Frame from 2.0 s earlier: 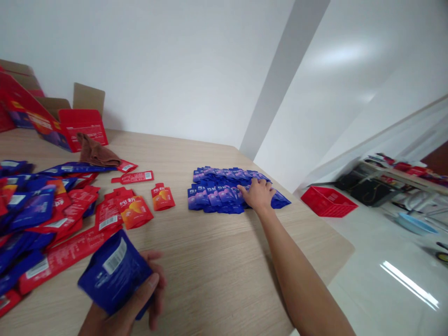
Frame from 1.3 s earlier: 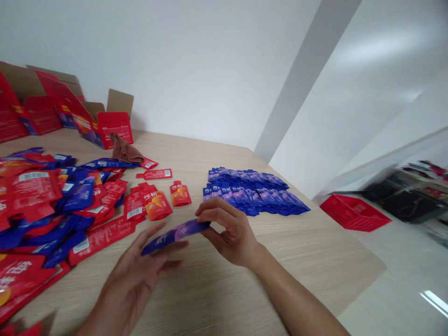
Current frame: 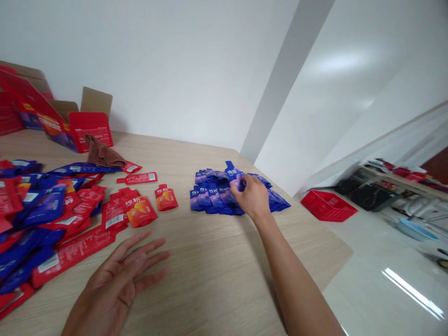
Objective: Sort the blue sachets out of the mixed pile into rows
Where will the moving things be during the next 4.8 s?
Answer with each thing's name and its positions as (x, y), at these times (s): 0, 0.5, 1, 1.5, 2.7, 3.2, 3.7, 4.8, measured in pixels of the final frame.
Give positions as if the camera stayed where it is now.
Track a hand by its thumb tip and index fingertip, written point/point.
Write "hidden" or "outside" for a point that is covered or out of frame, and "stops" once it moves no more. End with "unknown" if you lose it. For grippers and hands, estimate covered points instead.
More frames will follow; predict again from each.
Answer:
blue sachet: (236, 178) (241, 190) hidden hidden hidden hidden hidden hidden
red sachet with barcode: (7, 198) (7, 198) (7, 198) (7, 198) (7, 198) (7, 198) (7, 198) (6, 220)
left hand: (151, 248)/(151, 234) (156, 258)/(153, 240) (157, 263)/(155, 243) (157, 267)/(155, 244) (163, 269)/(158, 243) (162, 282)/(161, 248) outside/(0, 192) (28, 226)/(27, 198)
right hand: (232, 183)/(237, 183) (240, 191)/(247, 193) (234, 190)/(244, 191) (237, 214)/(241, 187) (229, 211)/(234, 186) (211, 209)/(215, 187) (174, 230)/(168, 211) (136, 214)/(142, 203)

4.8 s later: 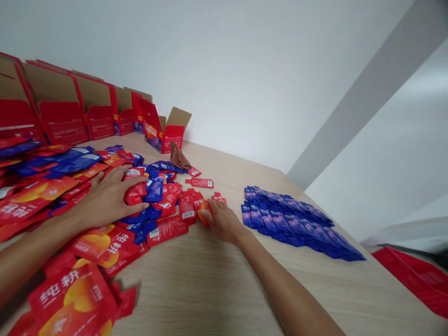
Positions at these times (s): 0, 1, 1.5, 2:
red sachet with barcode: (136, 191) (128, 183) (119, 175) (119, 173)
left hand: (147, 199)/(146, 180) (136, 194)/(138, 174) (117, 178)/(123, 161) (107, 176)/(110, 159)
right hand: (203, 211)/(205, 203) (140, 182)/(144, 183) (131, 172)/(134, 177) (135, 175)/(148, 172)

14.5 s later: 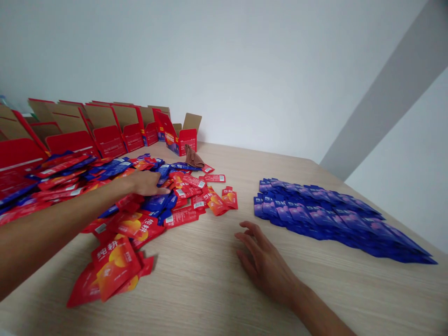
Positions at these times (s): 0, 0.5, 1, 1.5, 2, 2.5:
blue sachet: hidden (170, 169) (170, 158) (228, 182) (242, 287) (236, 299)
left hand: (167, 191)/(160, 184) (167, 180)/(163, 176) (172, 165)/(169, 162) (207, 182)/(217, 178) (234, 300)/(242, 268) (226, 248)/(235, 250)
right hand: (242, 250)/(235, 239) (242, 250)/(235, 239) (242, 251)/(235, 239) (255, 226)/(251, 224) (240, 263)/(248, 252) (257, 308)/(254, 282)

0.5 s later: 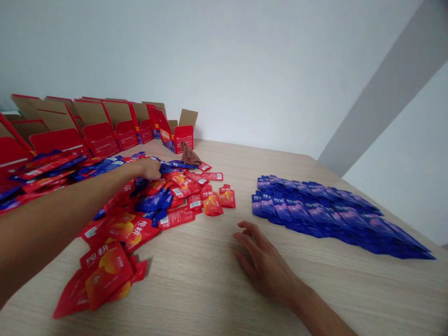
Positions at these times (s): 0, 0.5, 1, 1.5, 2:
blue sachet: (165, 168) (165, 157) (224, 181) (239, 291) (234, 304)
left hand: (162, 180)/(158, 175) (167, 163)/(164, 160) (201, 182)/(213, 177) (231, 306)/(239, 271) (223, 251)/(232, 253)
right hand: (240, 251)/(233, 239) (240, 252)/(233, 240) (253, 226)/(248, 224) (238, 266)/(246, 254) (256, 311)/(252, 284)

